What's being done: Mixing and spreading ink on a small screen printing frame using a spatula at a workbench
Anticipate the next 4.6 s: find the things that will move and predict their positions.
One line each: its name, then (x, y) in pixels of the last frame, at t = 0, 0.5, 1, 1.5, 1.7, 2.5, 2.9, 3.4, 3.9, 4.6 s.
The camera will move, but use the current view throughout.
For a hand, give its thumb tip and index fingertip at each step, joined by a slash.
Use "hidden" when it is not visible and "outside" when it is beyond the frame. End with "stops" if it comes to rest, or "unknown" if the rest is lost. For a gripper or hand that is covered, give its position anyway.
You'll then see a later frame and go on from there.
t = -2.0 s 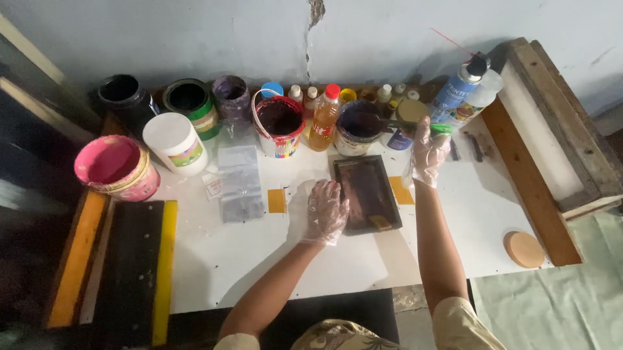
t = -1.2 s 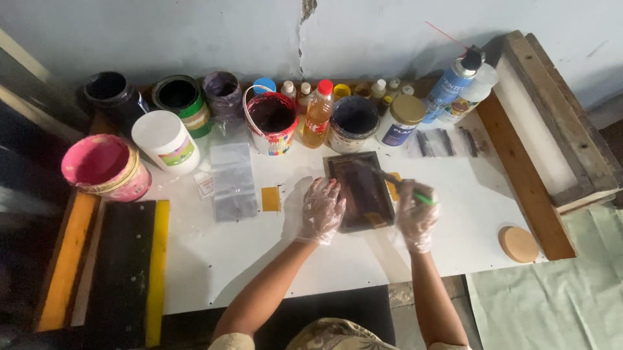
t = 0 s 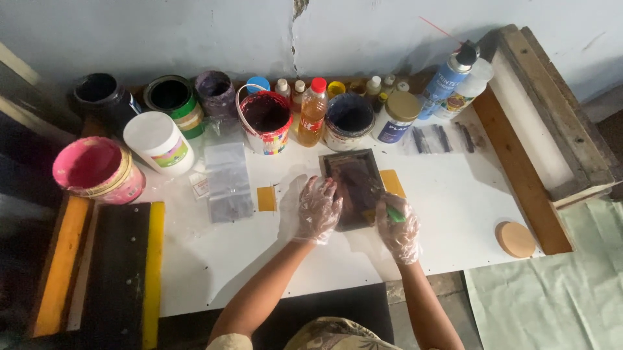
green-handled spatula: (380, 198) (382, 189) (378, 191) (377, 193) (380, 195) (378, 196) (382, 196) (383, 191) (387, 187) (417, 153)
right hand: (381, 204)/(382, 201) (385, 192)/(382, 187) (383, 194)/(377, 189) (384, 196)/(377, 192) (382, 198)/(382, 194) (379, 204)/(377, 199) (384, 203)/(379, 198) (384, 190)/(381, 189) (388, 182)/(387, 185) (453, 156)/(446, 161)

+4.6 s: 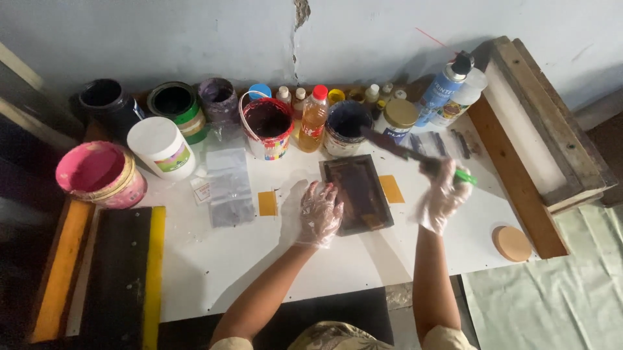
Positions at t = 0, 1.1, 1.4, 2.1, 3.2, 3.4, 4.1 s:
green-handled spatula: (417, 157) (364, 132) stops
small ink-stained yellow squeegee: (370, 221) (373, 216) (372, 217) (370, 177) (358, 189) (361, 196) (371, 176)
right hand: (451, 159)/(444, 165) (367, 228)/(374, 211) (366, 226)/(367, 214) (362, 181)/(362, 174) (355, 199)/(352, 194) (357, 205)/(353, 200) (365, 180)/(366, 175)

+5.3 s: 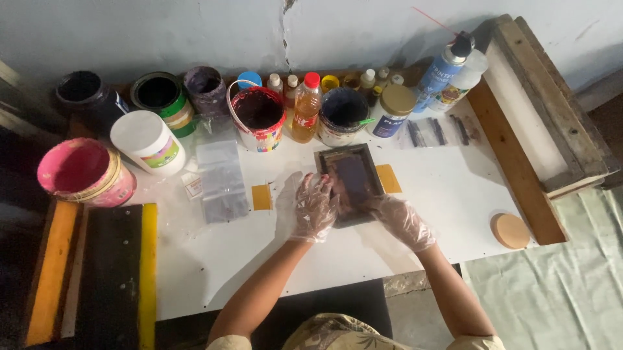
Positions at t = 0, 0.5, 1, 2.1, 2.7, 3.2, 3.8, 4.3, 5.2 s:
small ink-stained yellow squeegee: (366, 204) (356, 162) (358, 186) (357, 162) (361, 186) (367, 206) (370, 211) (373, 213) (375, 218)
right hand: (368, 213)/(365, 205) (347, 169)/(348, 161) (352, 194)/(348, 188) (353, 166)/(352, 162) (358, 184)/(350, 183) (365, 213)/(362, 206) (370, 214)/(370, 208) (370, 218)/(369, 213) (379, 191)/(388, 188)

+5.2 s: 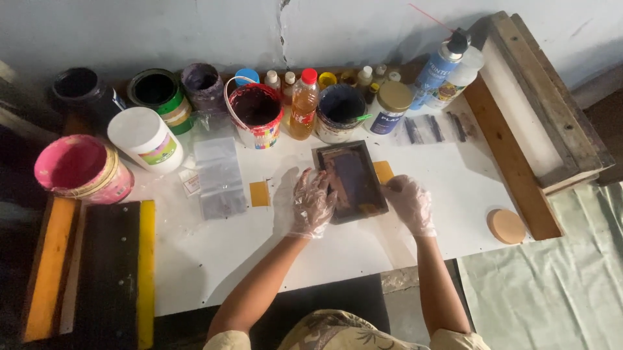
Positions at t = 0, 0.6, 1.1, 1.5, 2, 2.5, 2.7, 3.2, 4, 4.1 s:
small screen printing frame: (350, 182) (349, 182) (350, 182) (350, 182) (353, 180) (361, 178) (369, 177) (400, 175) (349, 180) (348, 181)
left hand: (335, 187)/(328, 175) (305, 181)/(301, 173) (319, 191)/(317, 189) (322, 191)/(318, 188) (325, 194)/(324, 177) (325, 192)/(321, 186) stops
right hand: (376, 187)/(384, 184) (365, 193)/(382, 190) (369, 185)/(381, 187) (368, 184)/(382, 185) (366, 187)/(381, 187) (378, 184)/(387, 188) (385, 183)/(397, 189) (419, 183)/(429, 187) (362, 189)/(375, 193) (364, 188)/(375, 194)

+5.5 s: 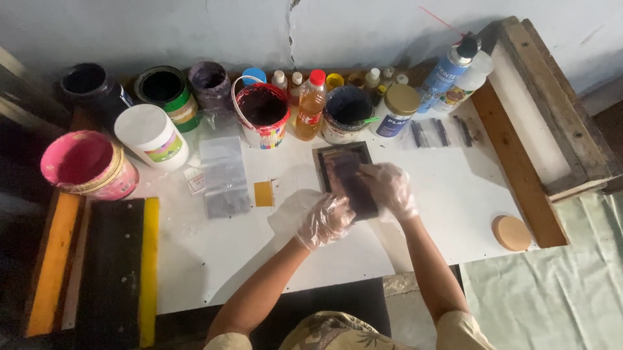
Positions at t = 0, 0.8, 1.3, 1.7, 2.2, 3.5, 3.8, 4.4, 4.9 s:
small ink-stained yellow squeegee: (364, 173) (352, 184) (357, 199) (349, 169) (355, 193) (350, 181) (356, 202) (364, 214) (367, 218)
left hand: (331, 194)/(346, 199) (329, 196)/(346, 200) (338, 202)/(352, 205) (329, 197)/(348, 199) (331, 194)/(342, 201) (328, 197)/(347, 199) (329, 198)/(341, 198) (331, 192)/(338, 202) (355, 221)/(354, 209)
right hand: (358, 179)/(356, 171) (352, 190)/(347, 184) (357, 204)/(360, 194) (347, 173)/(344, 166) (367, 196)/(360, 196) (353, 187)/(352, 187) (361, 201)/(364, 202) (373, 211)/(368, 203) (367, 215)/(369, 211)

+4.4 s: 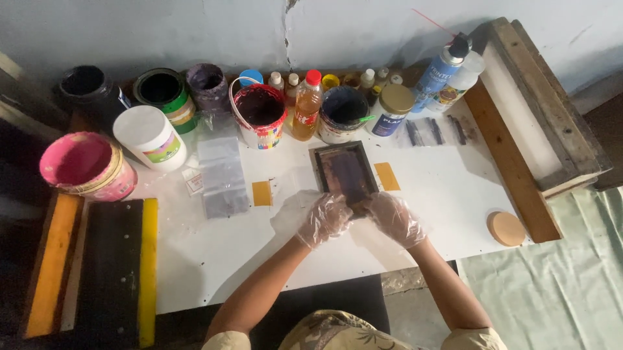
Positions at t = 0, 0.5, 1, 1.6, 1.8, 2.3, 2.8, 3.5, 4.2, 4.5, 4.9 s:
small screen printing frame: (347, 181) (346, 181) (348, 182) (347, 183) (347, 182) (347, 182) (351, 181) (372, 180) (376, 180) (342, 180) (321, 184)
small ink-stained yellow squeegee: (359, 207) (362, 210) (371, 213) stops
left hand: (328, 191)/(335, 200) (352, 219)/(351, 208) (357, 228)/(348, 211) (316, 190)/(315, 186) (324, 192)/(322, 184) (323, 197)/(324, 187) (320, 192)/(325, 185) (321, 195)/(322, 189) (303, 183)/(304, 178) (284, 185)/(278, 178) (291, 176)/(283, 182)
right hand: (370, 208)/(364, 201) (363, 212)/(366, 209) (371, 195)/(376, 197) (365, 193)/(374, 193) (365, 192)/(374, 192) (366, 189)/(373, 190) (365, 185)/(370, 185) (391, 188)/(395, 189) (394, 191)/(401, 192) (363, 192)/(367, 194) (341, 192)/(348, 194)

